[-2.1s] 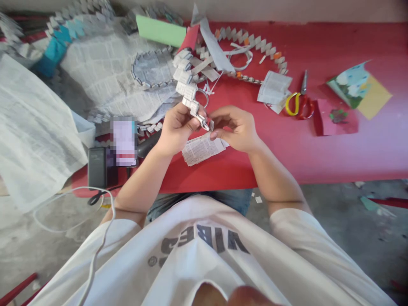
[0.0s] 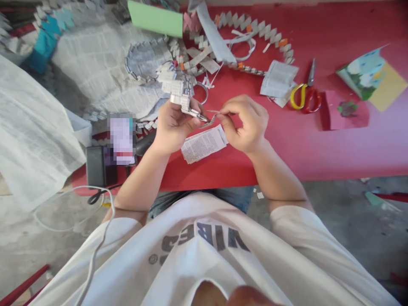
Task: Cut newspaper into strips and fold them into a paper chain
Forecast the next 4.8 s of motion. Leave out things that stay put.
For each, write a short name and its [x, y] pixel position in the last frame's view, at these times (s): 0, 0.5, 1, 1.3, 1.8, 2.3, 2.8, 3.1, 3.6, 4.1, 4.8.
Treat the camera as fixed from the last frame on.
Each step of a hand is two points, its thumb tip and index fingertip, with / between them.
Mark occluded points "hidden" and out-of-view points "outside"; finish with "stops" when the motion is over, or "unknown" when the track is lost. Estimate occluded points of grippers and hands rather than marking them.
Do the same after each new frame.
folded newspaper chain with red tip: [175, 88] [177, 89] [175, 93] [166, 93] [157, 96] [155, 98] [154, 103] [155, 103] [172, 96] [169, 95] [181, 88]
left hand: [204, 126]/[196, 115] [206, 125]/[200, 114] [208, 128]/[201, 118] [202, 123]/[198, 117] [206, 124]/[204, 118] [205, 124]/[204, 120] [204, 124]/[207, 119] [204, 124]/[208, 121] [207, 123]/[203, 112] [206, 124]/[202, 113] [204, 123]/[202, 115]
right hand: [220, 116]/[219, 115] [213, 117]/[213, 114] [215, 122]/[216, 118] [215, 119]/[211, 116] [217, 119]/[212, 122] [219, 123]/[209, 122] [218, 121]/[211, 120] [218, 119]/[213, 121] [214, 122]/[210, 109] [217, 123]/[216, 107] [220, 122]/[221, 114]

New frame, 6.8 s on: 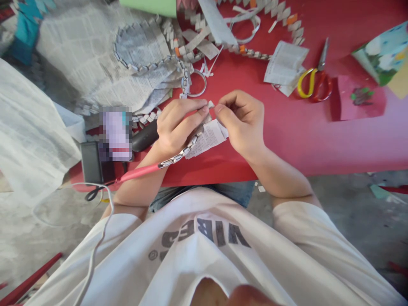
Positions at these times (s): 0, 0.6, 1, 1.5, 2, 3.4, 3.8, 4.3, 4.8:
folded newspaper chain with red tip: [180, 156] [181, 155] [183, 157] [181, 158] [184, 158] [191, 140] [182, 138] [158, 133] [155, 100]
left hand: [204, 124]/[209, 114] [204, 123]/[207, 115] [208, 122]/[209, 118] [207, 120]/[213, 116] [208, 121]/[210, 113] [202, 111]/[195, 108] [200, 108]/[197, 105] [201, 104]/[195, 105] [194, 97]/[188, 98]
right hand: [213, 102]/[218, 116] [211, 103]/[220, 116] [210, 106]/[219, 120] [212, 108]/[232, 105] [213, 107]/[238, 107] [203, 119]/[217, 108] [210, 102]/[208, 109] [206, 103]/[212, 101] [209, 103]/[214, 110]

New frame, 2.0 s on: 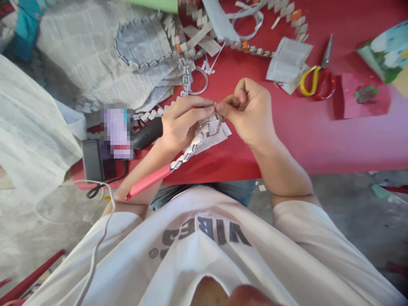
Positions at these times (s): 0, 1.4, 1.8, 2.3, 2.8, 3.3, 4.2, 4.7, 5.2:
folded newspaper chain with red tip: [186, 156] [193, 138] [183, 136] [159, 130] [157, 96] [165, 92] [168, 91] [171, 91] [171, 87]
left hand: [209, 118]/[212, 110] [203, 108]/[197, 105] [202, 104]/[199, 102] [203, 101]/[197, 102] [196, 94]/[189, 95] [204, 110]/[199, 107] [204, 119]/[189, 111] [204, 123]/[195, 112] [209, 125]/[205, 116]
right hand: [215, 103]/[240, 104] [205, 116]/[219, 105] [213, 99]/[210, 106] [208, 100]/[214, 98] [211, 100]/[216, 108] [214, 109]/[213, 99] [214, 121]/[213, 123] [214, 125]/[209, 130] [221, 118]/[210, 123]

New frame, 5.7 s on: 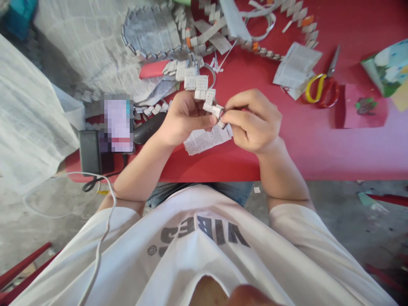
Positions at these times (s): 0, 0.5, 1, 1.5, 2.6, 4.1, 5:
left hand: [221, 124]/[216, 115] [223, 113]/[214, 114] [223, 117]/[216, 115] [225, 116]/[217, 113] [218, 112]/[210, 108] [221, 117]/[215, 113] [218, 115]/[211, 111]
right hand: [229, 115]/[219, 119] [228, 111]/[219, 119] [232, 109]/[220, 116] [229, 113]/[220, 118] [224, 115]/[224, 111] [218, 123]/[219, 121] [217, 119]/[214, 118]

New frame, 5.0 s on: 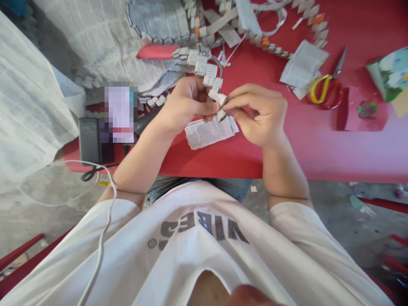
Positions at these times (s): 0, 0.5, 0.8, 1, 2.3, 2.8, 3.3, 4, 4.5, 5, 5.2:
folded newspaper chain with red tip: [201, 65] [202, 65] [202, 62] [203, 63] [212, 59] [218, 54] [221, 59] [221, 55] [221, 54] [224, 59] [223, 60]
left hand: [227, 107]/[219, 104] [227, 104]/[220, 103] [225, 100]/[217, 99] [227, 101]/[217, 100] [224, 93]/[214, 97] [220, 86]/[211, 91] [215, 81]/[205, 92] [209, 75]/[202, 83] [213, 73]/[198, 79] [218, 81]/[204, 82] [218, 79]/[203, 81]
right hand: [226, 112]/[222, 111] [229, 108]/[223, 108] [229, 107]/[222, 108] [229, 106]/[221, 109] [222, 109]/[222, 107] [227, 116]/[229, 105] [238, 106]/[236, 104] [234, 103]/[226, 92] [214, 118]/[221, 106] [224, 117]/[226, 109] [224, 117]/[229, 112]

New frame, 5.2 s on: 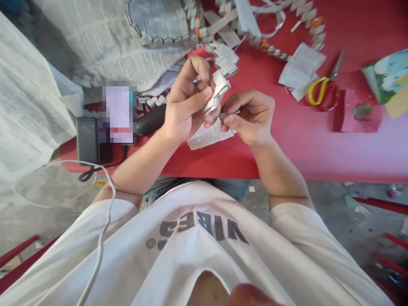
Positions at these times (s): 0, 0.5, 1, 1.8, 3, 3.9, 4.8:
folded newspaper chain with red tip: [223, 61] [221, 59] [221, 57] [241, 66] [231, 94] [230, 94] [221, 108]
left hand: [219, 80]/[203, 82] [215, 80]/[200, 83] [214, 74]/[197, 81] [220, 132]/[222, 58] [224, 103]/[211, 82] [224, 105]/[219, 85] [225, 129]/[237, 99]
right hand: [224, 118]/[229, 113] [221, 114]/[222, 105] [222, 113]/[222, 109] [236, 110]/[234, 107] [226, 117]/[219, 128] [218, 126]/[237, 129] [226, 136]/[235, 131]

